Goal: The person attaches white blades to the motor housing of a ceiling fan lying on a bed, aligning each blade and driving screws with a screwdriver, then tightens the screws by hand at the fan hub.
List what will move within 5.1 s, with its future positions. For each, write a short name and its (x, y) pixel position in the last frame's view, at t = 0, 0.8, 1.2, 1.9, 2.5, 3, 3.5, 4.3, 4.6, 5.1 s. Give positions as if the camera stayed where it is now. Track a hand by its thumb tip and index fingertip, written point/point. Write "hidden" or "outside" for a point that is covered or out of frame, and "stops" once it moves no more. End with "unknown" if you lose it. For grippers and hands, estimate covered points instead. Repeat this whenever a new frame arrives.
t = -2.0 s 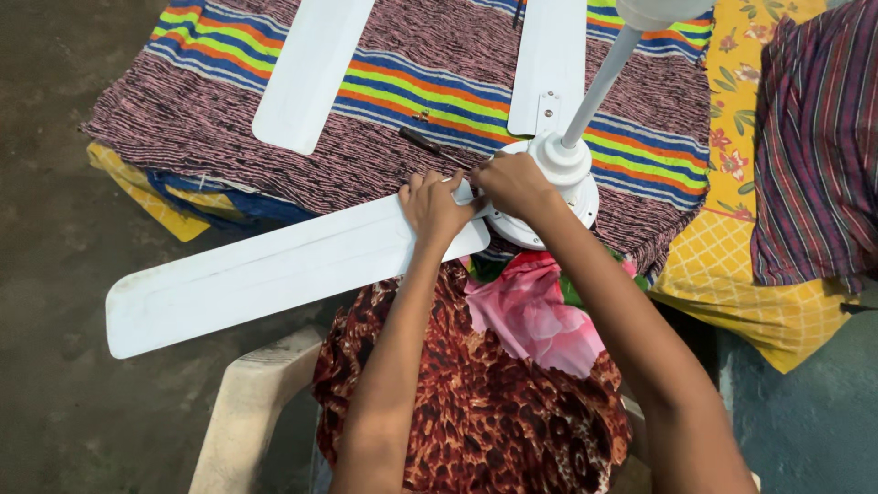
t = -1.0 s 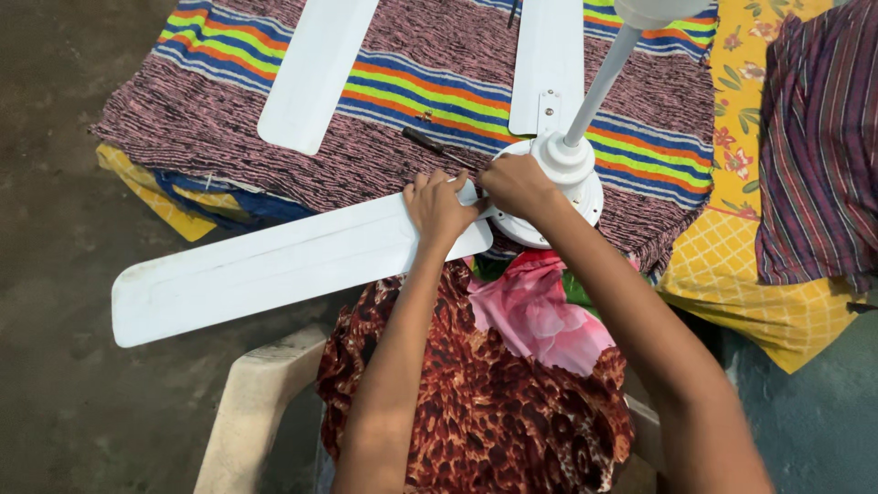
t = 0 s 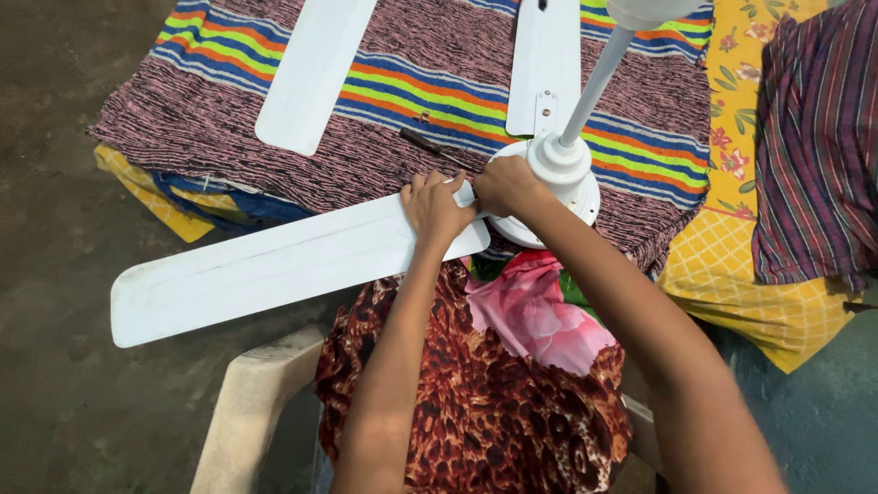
dark-handled screwdriver: (429, 145) (429, 145) (429, 145) (429, 145) (429, 145) (429, 145) (429, 145) (429, 145) (426, 145) (500, 128)
left hand: (477, 203)/(464, 176) (466, 207)/(462, 176) (466, 206)/(462, 175) (481, 198)/(458, 172) (484, 199)/(460, 172) (475, 204)/(463, 178) (473, 204)/(466, 177) (485, 204)/(463, 192) (485, 203)/(463, 194) (493, 198)/(468, 179)
right hand: (485, 200)/(492, 196) (486, 195)/(485, 191) (485, 195)/(485, 190) (585, 207)/(593, 202) (515, 203)/(511, 195) (487, 190)/(494, 191) (488, 195)/(495, 192) (444, 152)/(457, 141) (428, 154)/(418, 120) (489, 137)/(501, 110)

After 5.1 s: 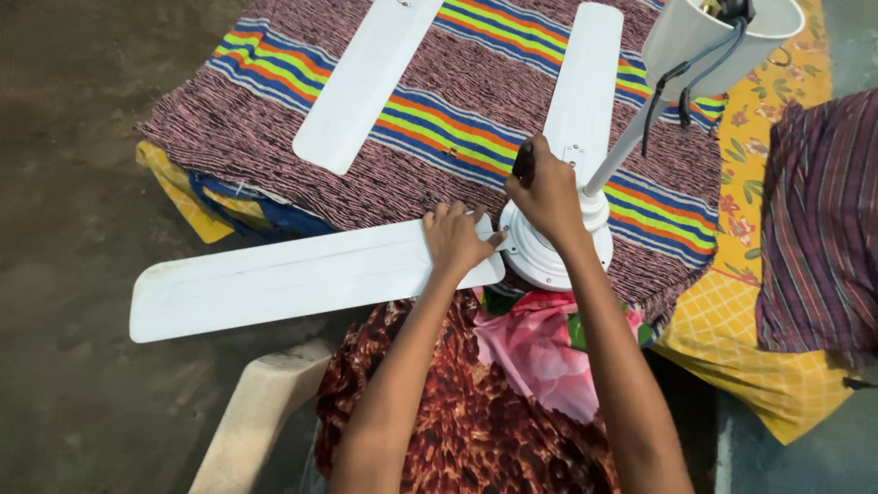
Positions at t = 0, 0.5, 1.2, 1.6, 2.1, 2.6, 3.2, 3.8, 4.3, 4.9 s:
dark-handled screwdriver: (521, 170) (525, 192) (519, 193) stops
right hand: (509, 177)/(524, 154) (520, 195)/(530, 161) (517, 173)/(519, 163) (519, 170)/(523, 165) (512, 167)/(524, 178) (515, 169)/(527, 159) (516, 178)/(522, 174) (520, 174)/(524, 166) (519, 168)/(540, 166) (518, 167)/(537, 170)

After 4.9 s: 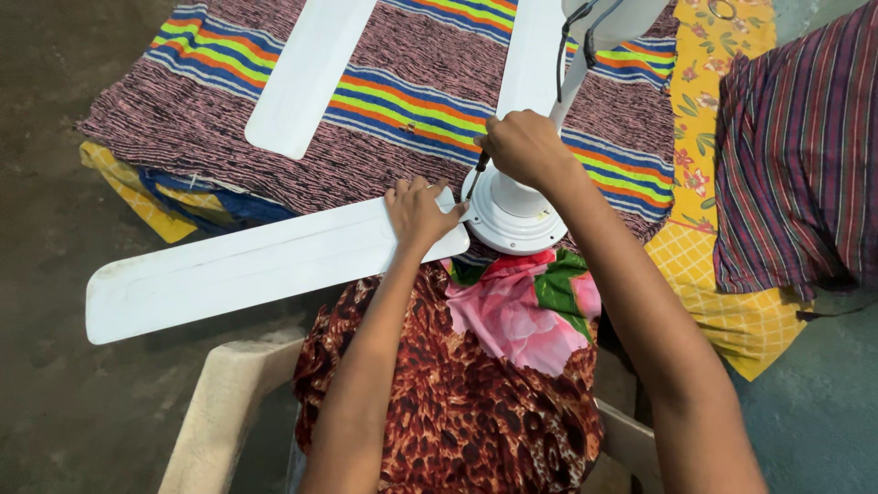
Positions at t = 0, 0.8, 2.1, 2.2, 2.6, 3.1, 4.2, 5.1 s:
dark-handled screwdriver: (481, 162) (481, 165) (474, 188) (475, 188) (481, 168) (477, 191) (476, 190) (491, 173)
left hand: (465, 207)/(444, 182) (465, 207)/(445, 183) (467, 206)/(447, 185) (468, 207)/(446, 186) (467, 211)/(446, 186) (465, 215)/(445, 187) (465, 222)/(442, 192) (458, 225)/(444, 194)
right hand: (480, 140)/(499, 141) (491, 154)/(485, 149) (489, 155)/(490, 154) (486, 149)/(489, 151) (478, 139)/(485, 141) (480, 144)/(488, 169) (496, 132)/(499, 170) (498, 135)/(481, 172)

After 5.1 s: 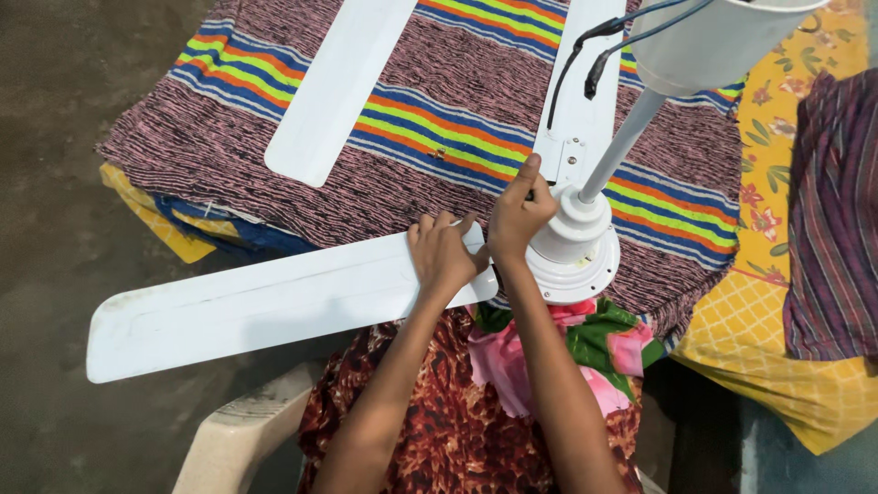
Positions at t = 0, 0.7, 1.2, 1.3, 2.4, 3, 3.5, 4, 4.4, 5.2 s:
dark-handled screwdriver: (525, 200) (508, 210) (512, 210) (512, 210) (508, 220) (505, 234) (511, 235) (523, 221) (517, 215) (512, 221)
left hand: (487, 250)/(473, 216) (496, 246)/(472, 218) (495, 245)/(472, 215) (494, 246)/(472, 218) (495, 246)/(473, 213) (495, 246)/(475, 214) (502, 246)/(481, 215) stops
right hand: (535, 160)/(514, 198) (482, 176)/(491, 214) (501, 162)/(484, 185) (500, 161)/(478, 163) (495, 159)/(513, 191) (560, 149)/(539, 188) (599, 155)/(565, 189) (535, 154)/(544, 189) (488, 193)/(469, 194) (527, 180)/(531, 200)

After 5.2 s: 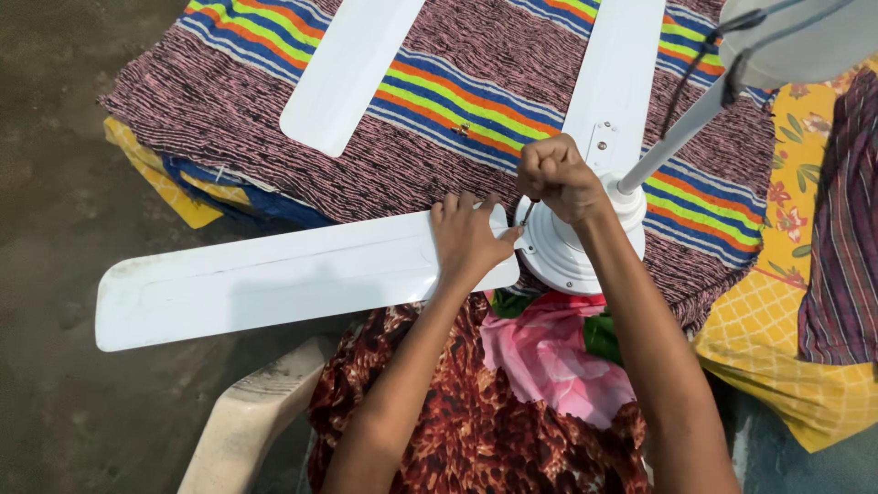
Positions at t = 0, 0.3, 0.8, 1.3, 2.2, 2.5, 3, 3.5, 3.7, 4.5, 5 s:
white fan blade: (306, 272) (306, 271) (306, 270) (306, 265) (312, 263) (309, 264) (313, 262) (316, 259) (316, 259) (315, 256) (311, 252)
dark-handled screwdriver: (531, 204) (532, 204) (536, 205) (533, 207) (541, 191) (542, 192) (527, 209) (530, 206) (517, 202) (537, 213) (619, 276)
left hand: (518, 231)/(494, 197) (517, 231)/(493, 197) (519, 229)/(493, 194) (518, 227)/(496, 195) (521, 224)/(497, 191) (520, 225)/(497, 191) (519, 224)/(497, 192) (521, 221)/(497, 191) (520, 222)/(496, 193) (522, 227)/(495, 192) (501, 208)/(490, 185)
right hand: (552, 163)/(551, 184) (555, 154)/(557, 173) (526, 151)/(557, 182) (577, 113)/(562, 157) (546, 108)/(564, 147) (564, 103)/(568, 147) (567, 86)/(556, 138) (590, 92)/(568, 141) (553, 86)/(541, 136) (568, 155)/(562, 195) (661, 244)/(646, 267)

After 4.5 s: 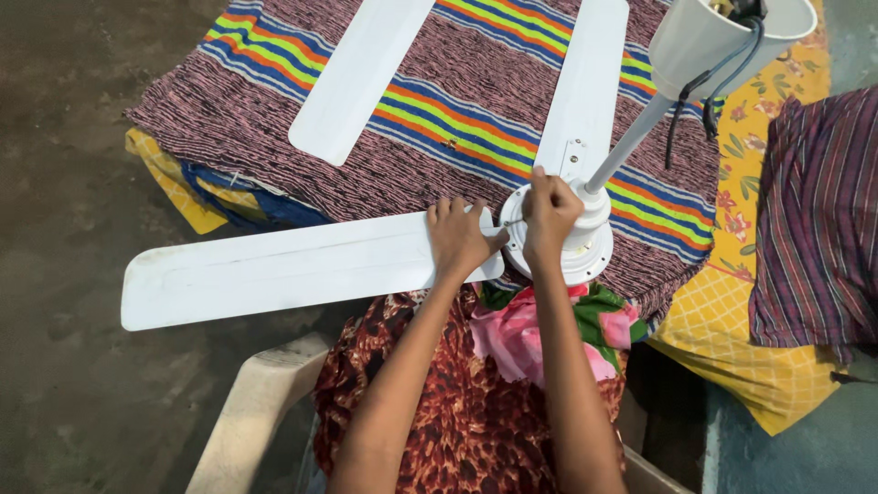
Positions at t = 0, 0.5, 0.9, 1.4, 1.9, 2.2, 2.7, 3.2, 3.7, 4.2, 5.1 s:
white fan blade: (311, 263) (309, 261) (311, 260) (311, 258) (304, 245) (306, 214) (316, 179) stops
dark-handled screwdriver: (519, 221) (595, 281) (588, 276) hidden hidden hidden hidden hidden hidden hidden hidden
small metal screw: (451, 143) (451, 143) (451, 143) (451, 143) (451, 143) (451, 143) (451, 143) (451, 143) (451, 143) (447, 145) (521, 234)
left hand: (506, 236)/(480, 205) (486, 220)/(476, 198) (447, 250)/(431, 228) (380, 278)/(340, 280) (344, 262)/(299, 255) (336, 231)/(289, 220) (338, 200)/(286, 177) (436, 170)/(425, 147) (421, 161)/(418, 145) (417, 154)/(415, 150) (477, 240)/(483, 233)
right hand: (544, 168)/(541, 205) (631, 250)/(618, 271) (602, 247)/(602, 262) (593, 250)/(598, 249) (590, 252)/(590, 252) (590, 253)/(588, 255) (580, 248)/(582, 249) (569, 250)/(570, 254) (564, 253)/(566, 255) (562, 252)/(564, 254) (497, 236)/(489, 240)

